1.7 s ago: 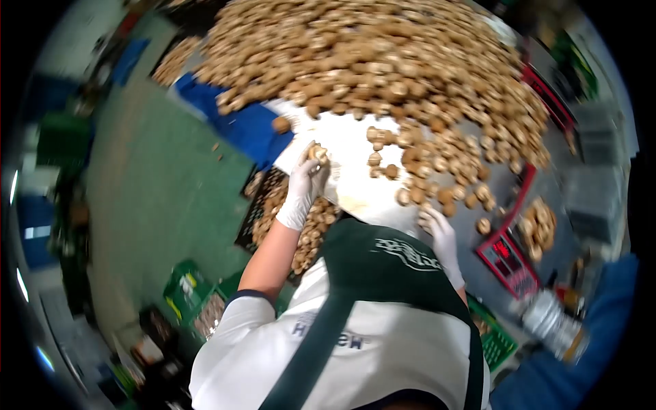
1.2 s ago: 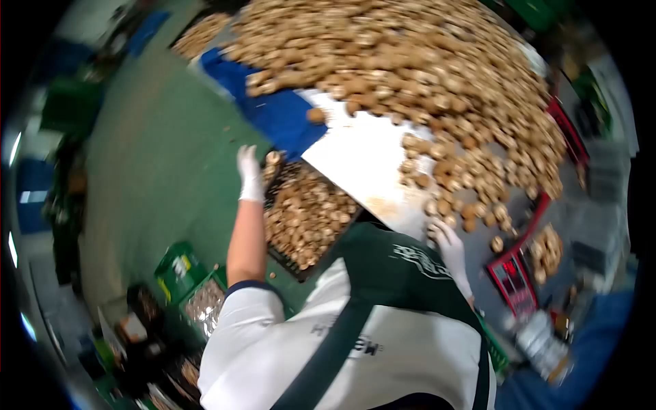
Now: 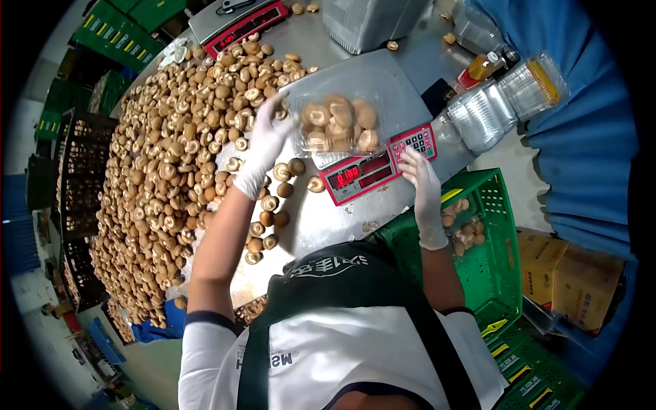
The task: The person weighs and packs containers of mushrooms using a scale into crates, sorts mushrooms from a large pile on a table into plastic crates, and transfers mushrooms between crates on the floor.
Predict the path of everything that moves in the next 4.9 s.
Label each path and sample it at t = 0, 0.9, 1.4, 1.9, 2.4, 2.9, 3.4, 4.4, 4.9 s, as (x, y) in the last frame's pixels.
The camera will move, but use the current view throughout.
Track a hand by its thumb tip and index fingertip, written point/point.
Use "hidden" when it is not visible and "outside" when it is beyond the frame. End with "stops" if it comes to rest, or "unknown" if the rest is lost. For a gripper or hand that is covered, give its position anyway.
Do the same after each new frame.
clear plastic box filled with mushrooms: (337, 123) (333, 129) (315, 156) (385, 170) (480, 260) (469, 267) hidden hidden hidden
left hand: (294, 109)/(287, 96) (277, 147)/(282, 149) (294, 192)/(289, 189) (336, 212)/(328, 212) (381, 240)/(386, 238) (340, 232)/(346, 228) (294, 238)/(297, 229) (237, 277)/(203, 278) (227, 243)/(204, 236)
right hand: (419, 160)/(407, 149) (366, 141)/(369, 141) (396, 175)/(398, 168) (436, 199)/(430, 178) (489, 286)/(490, 275) (491, 261)/(500, 268) (406, 2)/outside (360, 170)/(354, 141) (271, 188)/(271, 159)

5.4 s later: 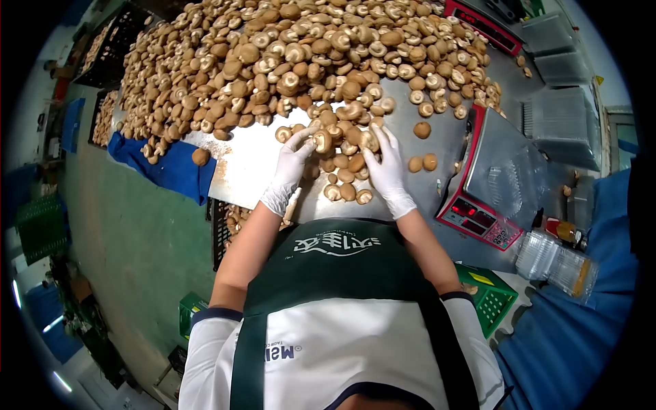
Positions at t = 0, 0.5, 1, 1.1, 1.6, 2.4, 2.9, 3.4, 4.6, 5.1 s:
handful of brown mushrooms: hidden (354, 172) (350, 180) (350, 182) (340, 162) (236, 235) hidden hidden hidden hidden
handful of brown mushrooms: hidden hidden hidden hidden hidden hidden hidden (294, 143) (324, 145) (329, 156)
left hand: (316, 140)/(318, 128) (268, 167)/(284, 155) (322, 212)/(293, 168) (329, 213)/(305, 165) (338, 191)/(307, 147) (244, 249)/(220, 226) (224, 249)/(227, 244) (174, 212)/(171, 219) (327, 172)/(306, 138) (305, 188)/(267, 159)
right hand: (365, 150)/(375, 126) (427, 170)/(451, 157) (382, 202)/(409, 167) (371, 213)/(400, 170) (343, 192)/(362, 139) (252, 251)/(237, 209) (241, 240)/(236, 219) (320, 194)/(316, 182) (319, 131)/(324, 111) (325, 97)/(323, 76)

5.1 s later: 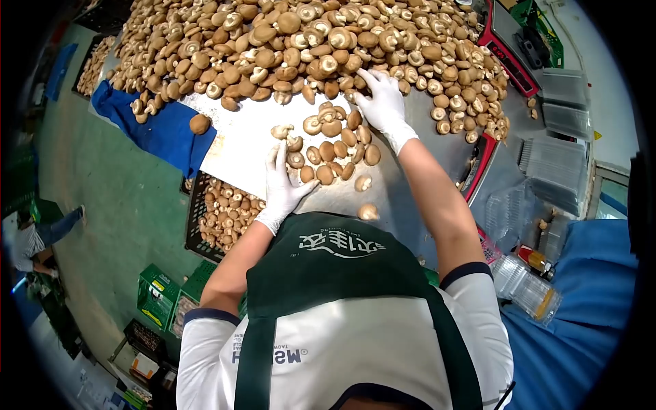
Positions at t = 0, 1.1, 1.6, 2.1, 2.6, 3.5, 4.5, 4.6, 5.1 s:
handful of brown mushrooms: (330, 146) (330, 146) (330, 146) (330, 146) (330, 146) (330, 146) (330, 146) (330, 146) (345, 152)
few small mushrooms: hidden hidden (292, 148) (332, 170) (258, 190) hidden hidden hidden hidden
left hand: (315, 181)/(283, 142) (361, 110)/(357, 92) (288, 153)/(293, 138) (324, 166)/(333, 159) (243, 186)/(262, 180) (291, 201)/(256, 161) (317, 206)/(295, 153) (316, 212)/(297, 161) (342, 179)/(316, 134)
right hand: (359, 92)/(362, 70) (375, 200)/(379, 179) (373, 134)/(383, 121) (345, 175)/(344, 145) (351, 179)/(355, 148) (409, 179)/(431, 160) (377, 200)/(405, 167) (372, 226)/(398, 188) (348, 169)/(383, 131)

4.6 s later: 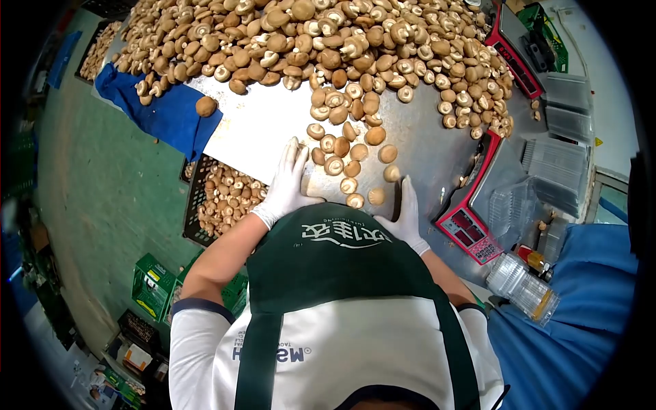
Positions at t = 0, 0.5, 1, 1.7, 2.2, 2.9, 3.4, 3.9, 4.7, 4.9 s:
handful of brown mushrooms: (344, 152) (353, 139) (344, 140) (300, 145) (221, 195) hidden hidden hidden hidden hidden
few small mushrooms: hidden hidden hidden hidden hidden (293, 163) (243, 188) (211, 204) hidden hidden
brown mushroom: hidden hidden hidden hidden (263, 128) (263, 128) (263, 128) (259, 141) hidden hidden
left hand: (321, 199)/(305, 145) (349, 166)/(325, 119) (331, 160)/(323, 126) (298, 177)/(270, 139) (219, 213)/(190, 208) (289, 175)/(266, 143) (254, 193)/(247, 175) (214, 202)/(211, 195) (179, 181)/(178, 179) (187, 178)/(177, 172)
right hand: (377, 216)/(405, 179) (356, 156)/(392, 120) (347, 145)/(351, 121) (299, 140)/(295, 131) (212, 187)/(199, 171) (301, 176)/(302, 140) (266, 184)/(252, 154) (250, 152)/(249, 134) (230, 189)/(234, 184) (247, 184)/(248, 168)

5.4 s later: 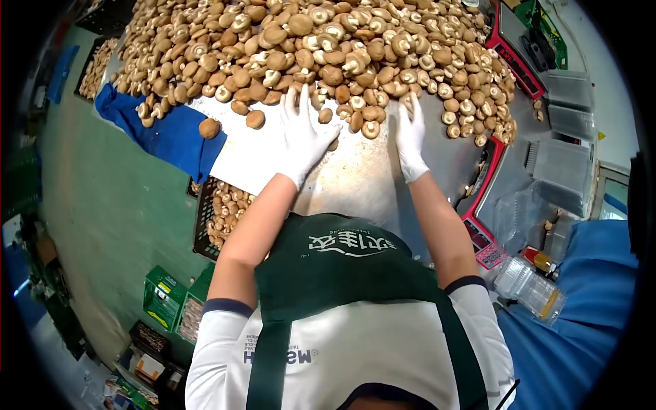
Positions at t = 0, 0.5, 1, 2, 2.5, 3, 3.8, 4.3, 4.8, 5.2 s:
brown mushroom: hidden hidden hidden (287, 115) (287, 115) (287, 115) (289, 123) (252, 128) (253, 177) (280, 195)
left hand: (338, 127)/(307, 88) (335, 168)/(321, 131) (306, 166)/(265, 135) (263, 204)/(263, 197) (271, 159)/(254, 140) (290, 139)/(283, 121) (295, 129)/(285, 110) (255, 128)/(253, 117) (249, 158)/(263, 153) (265, 175)/(280, 174)
right hand: (400, 105)/(410, 94) (327, 158)/(331, 131) (401, 96)/(424, 80) (346, 188)/(343, 176) (417, 132)/(426, 120) (356, 134)/(355, 117) (340, 125)/(331, 118) (346, 124)/(342, 115) (346, 134)/(341, 120) (413, 242)/(419, 227)

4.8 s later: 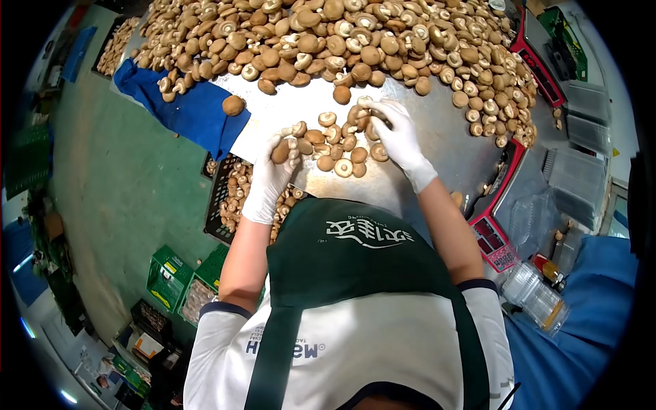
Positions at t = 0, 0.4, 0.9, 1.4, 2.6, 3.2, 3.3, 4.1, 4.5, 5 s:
brown mushroom: (281, 152) (307, 173) (393, 192) (385, 193) hidden hidden hidden hidden hidden hidden
brown mushroom: hidden hidden (425, 184) (390, 181) (527, 226) (517, 221) stops
brown mushroom: hidden (377, 130) (377, 130) (377, 130) (377, 130) (396, 124) (478, 153) (532, 219) stops
pair of brown mushrooms: hidden hidden hidden hidden hidden hidden (353, 114) (347, 99) (359, 139) (383, 127)
left hand: (275, 135)/(289, 132) (289, 155)/(305, 155) (368, 154)/(395, 166) (356, 151)/(388, 160) (316, 183)/(285, 149) (315, 179)/(285, 149) (319, 176)/(293, 147) (356, 112)/(350, 98) (350, 122)/(372, 126) (344, 116)/(353, 117)
right hand: (374, 120)/(370, 106) (430, 237)/(437, 221) (458, 171)/(431, 153) (406, 181)/(402, 153) (543, 225)/(556, 223) (408, 128)/(405, 120) (486, 158)/(485, 146) (467, 179)/(470, 163) (374, 134)/(368, 115) (396, 132)/(394, 122)

